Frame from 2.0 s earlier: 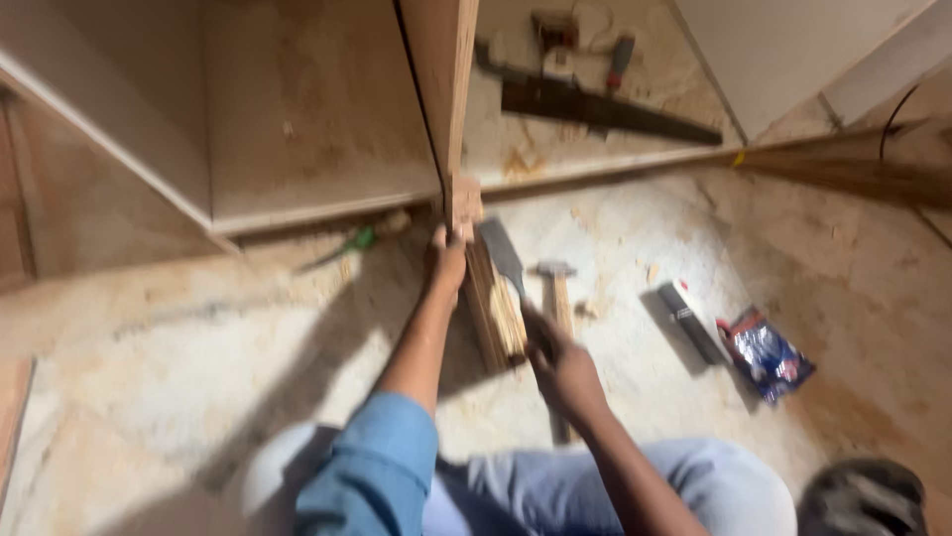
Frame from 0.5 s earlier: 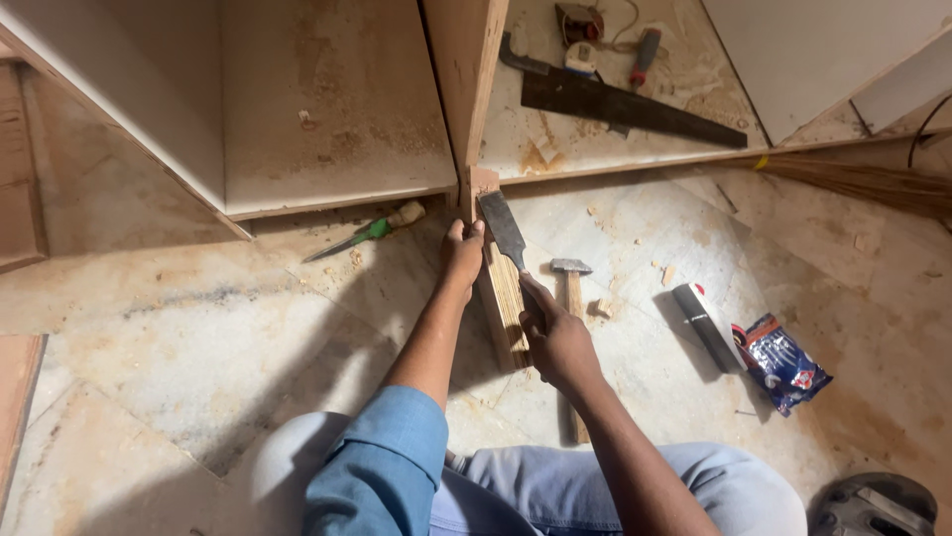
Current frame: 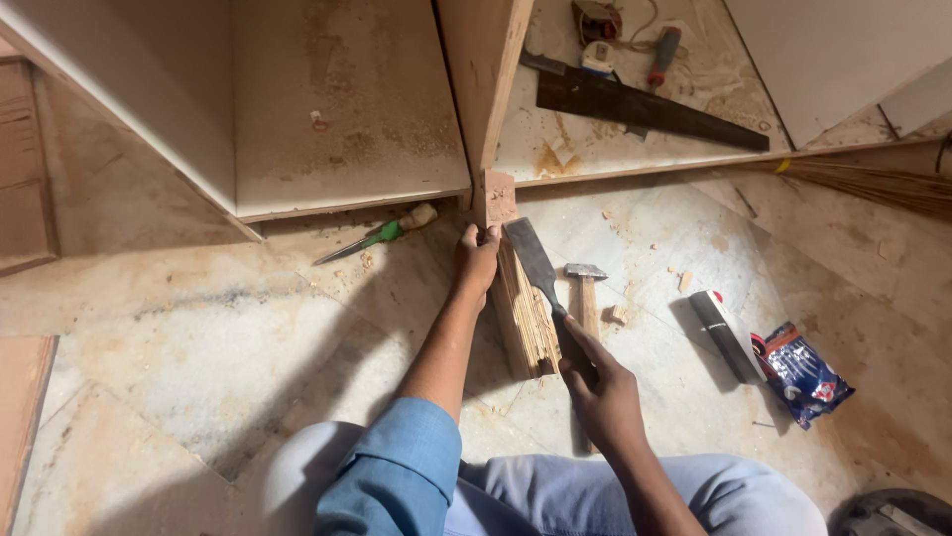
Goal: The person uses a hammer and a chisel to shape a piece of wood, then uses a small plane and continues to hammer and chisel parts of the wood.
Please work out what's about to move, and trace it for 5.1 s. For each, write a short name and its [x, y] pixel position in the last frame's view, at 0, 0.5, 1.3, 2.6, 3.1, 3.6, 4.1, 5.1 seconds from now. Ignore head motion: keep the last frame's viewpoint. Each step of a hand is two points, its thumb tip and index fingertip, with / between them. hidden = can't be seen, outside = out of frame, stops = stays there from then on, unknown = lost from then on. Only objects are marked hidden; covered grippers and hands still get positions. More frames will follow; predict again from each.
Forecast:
wide chisel with dark handle: [550, 296] [549, 289] [541, 295] [543, 290] [545, 295] [531, 263] [540, 289] [536, 286]
small flat plywood piece: [495, 199] [487, 202] [486, 206] [487, 204] [483, 205] [478, 213] [484, 209] [485, 204]
left hand: [495, 229]/[494, 232] [488, 232]/[486, 241] [483, 231]/[464, 230] [484, 235]/[474, 240] stops
right hand: [562, 364]/[569, 313] [561, 350]/[568, 306] [555, 365]/[559, 315] [557, 367]/[558, 311] [560, 360]/[562, 316] [547, 332]/[549, 290] [554, 359]/[558, 314] [551, 357]/[555, 311]

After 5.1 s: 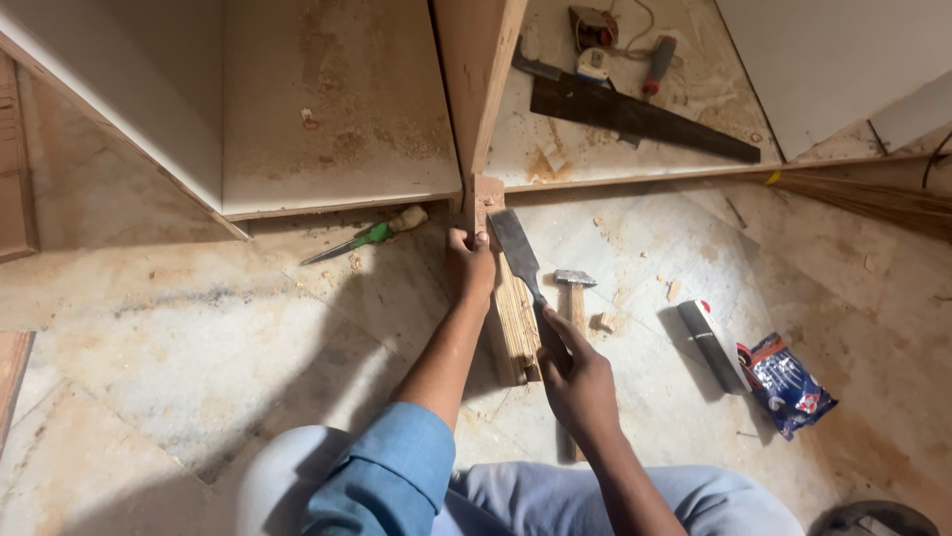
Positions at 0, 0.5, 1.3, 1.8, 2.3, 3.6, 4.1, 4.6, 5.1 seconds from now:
wide chisel with dark handle: [534, 289] [535, 299] [537, 296] [528, 277] [536, 282] [550, 303] [549, 304] [545, 306] [536, 305]
right hand: [546, 360]/[551, 315] [546, 365]/[548, 315] [548, 361]/[552, 314] [538, 339]/[545, 293] [540, 341]/[549, 297] [557, 361]/[562, 315] [553, 361]/[562, 318] [552, 371]/[559, 328] [546, 370]/[551, 327]

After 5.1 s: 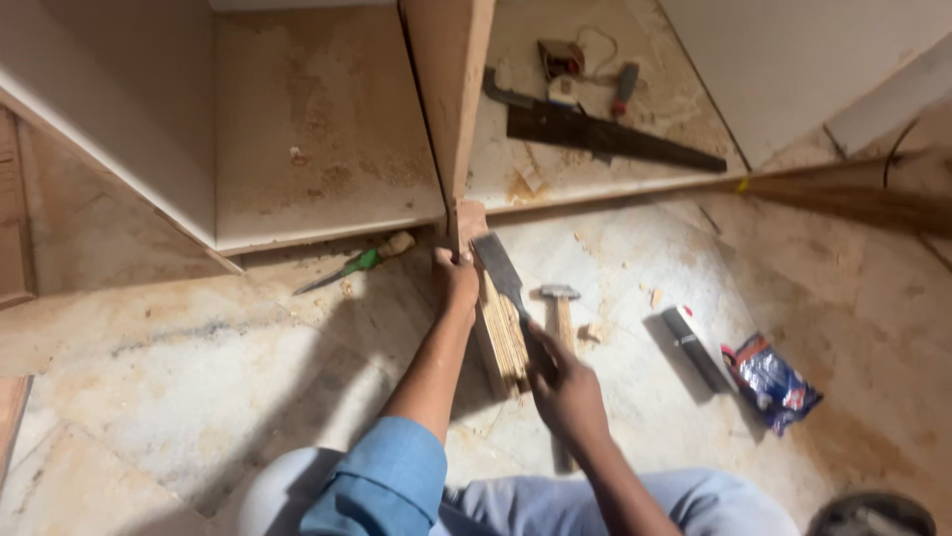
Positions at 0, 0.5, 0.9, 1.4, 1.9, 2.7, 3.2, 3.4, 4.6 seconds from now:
right hand: [534, 368]/[535, 327] [538, 356]/[540, 314] [537, 360]/[541, 313] [533, 347]/[535, 304] [538, 364]/[538, 321] [530, 349]/[534, 305] [543, 355]/[544, 314] [536, 352]/[539, 311] [535, 357]/[534, 309]

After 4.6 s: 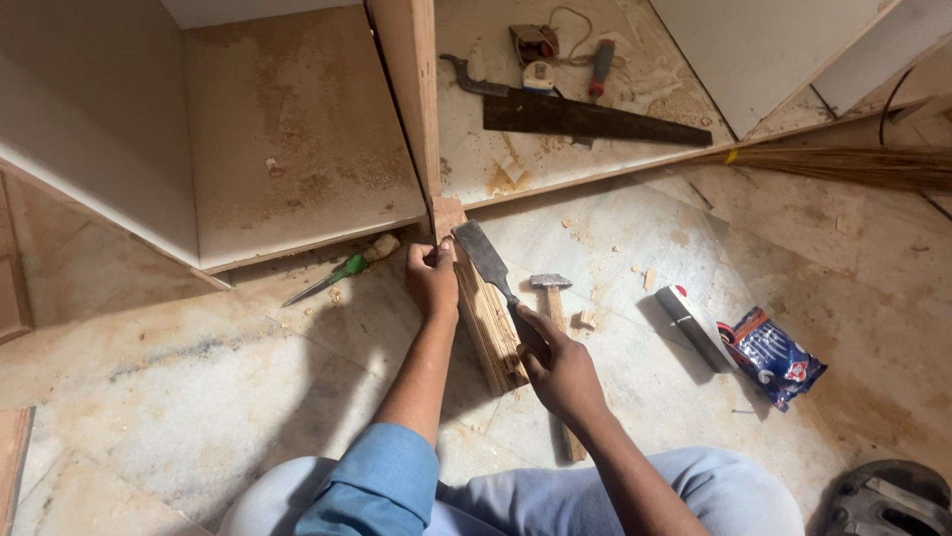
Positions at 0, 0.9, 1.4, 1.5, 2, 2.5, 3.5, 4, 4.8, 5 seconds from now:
wide chisel with dark handle: [507, 293] [506, 302] [590, 310] [597, 315] [619, 332] stops
small flat plywood piece: [448, 222] [444, 227] [475, 224] [487, 230] [521, 312] [534, 326] [562, 358] [556, 366] [569, 356] [584, 343]
long layered plywood block: [488, 316] [488, 316] [488, 316] [488, 316] [488, 316] [488, 316] [488, 316] [488, 316] [489, 317] [472, 354]
left hand: [446, 241]/[438, 255] [445, 250]/[442, 265] [464, 247]/[455, 255] [469, 249]/[463, 258] [493, 323]/[493, 309] [511, 335]/[503, 329] [543, 364]/[531, 349] [535, 367]/[526, 359] [495, 353]/[521, 346] [501, 366]/[514, 358]
right hand: [528, 355]/[524, 306] [521, 359]/[517, 311] [586, 346]/[595, 335] [588, 346]/[598, 338] [576, 334]/[552, 322] [415, 326]/[419, 327] [590, 344]/[575, 317] [602, 340]/[572, 339] [578, 347]/[590, 338] [594, 340]/[605, 326]

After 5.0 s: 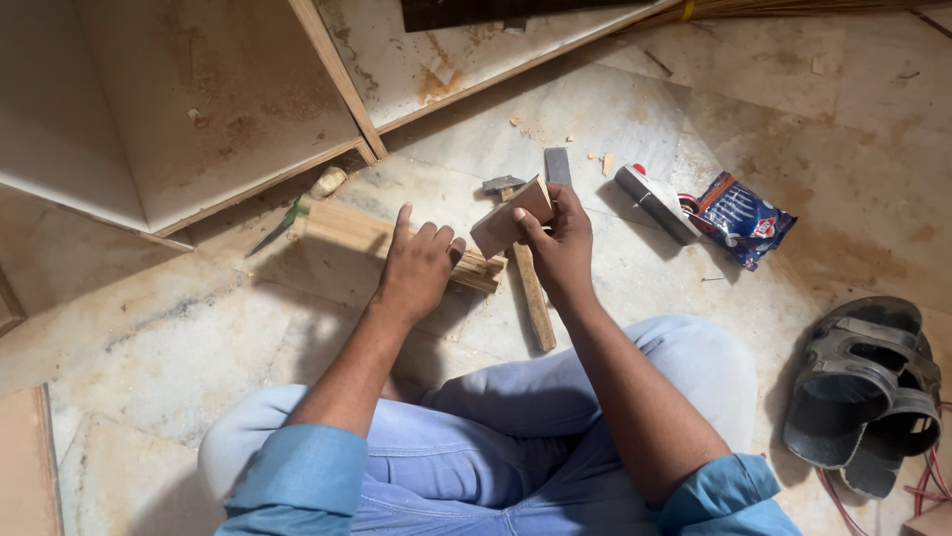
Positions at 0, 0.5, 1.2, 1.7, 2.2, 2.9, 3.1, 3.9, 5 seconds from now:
small flat plywood piece: [510, 217] [482, 231] [444, 241] [441, 243] [430, 248] [435, 248] stops
long layered plywood block: [399, 247] [348, 305] [298, 298] [326, 297] [345, 300] [342, 286] [343, 285] [341, 289] [349, 289]
hammer with wooden handle: [527, 271] [527, 271] [527, 271] [527, 271] [527, 271] [527, 271] [527, 271] [494, 277] [535, 304]
left hand: [442, 257]/[456, 248] [413, 282]/[405, 257] [409, 292]/[402, 265] [416, 293]/[408, 259] [418, 288]/[411, 253] [433, 280]/[419, 244] [435, 281]/[421, 246] [452, 270]/[423, 253] [449, 271]/[430, 237]
right hand: [518, 213]/[530, 197] [490, 238]/[492, 212] [454, 240]/[447, 226] [448, 244]/[439, 226] [459, 248]/[434, 221] [540, 223]/[565, 211] [548, 233]/[572, 218] [516, 322]/[518, 255] [519, 303]/[530, 260]

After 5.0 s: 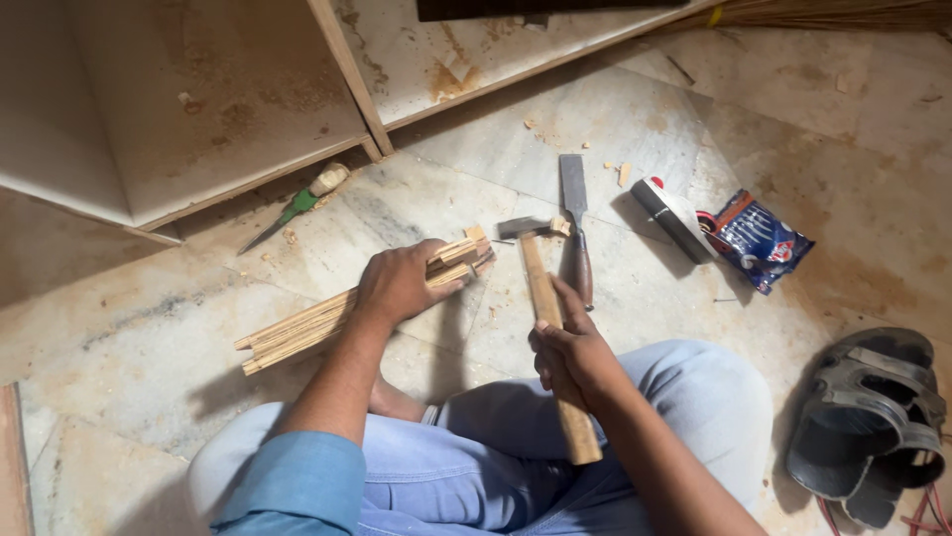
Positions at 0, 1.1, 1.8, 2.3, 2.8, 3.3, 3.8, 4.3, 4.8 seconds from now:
small flat plywood piece: [454, 262] [448, 262] [442, 254] [446, 250] [450, 235] [352, 207] [297, 183] [259, 229] [266, 273]
long layered plywood block: [360, 307] [351, 313] [349, 312] [341, 316] [341, 316] [341, 316] [350, 281] [393, 259] [396, 274]
hammer with wooden handle: [552, 328] [538, 343] [537, 347] [541, 338] [538, 339] [507, 357] stops
left hand: [462, 286]/[443, 248] [459, 289]/[435, 258] [460, 287]/[431, 249] [457, 255]/[446, 239] [457, 233]/[445, 218] [347, 185]/[327, 187] [279, 168]/[272, 180] [270, 231]/[242, 223] [261, 275]/[248, 257]
right hand: [536, 327]/[548, 280] [528, 346]/[535, 295] [535, 345]/[539, 291] [528, 327]/[530, 308] [523, 332]/[540, 308] [460, 322]/[462, 262] [409, 290]/[398, 212] [458, 257]/[451, 213] [508, 279]/[539, 229]

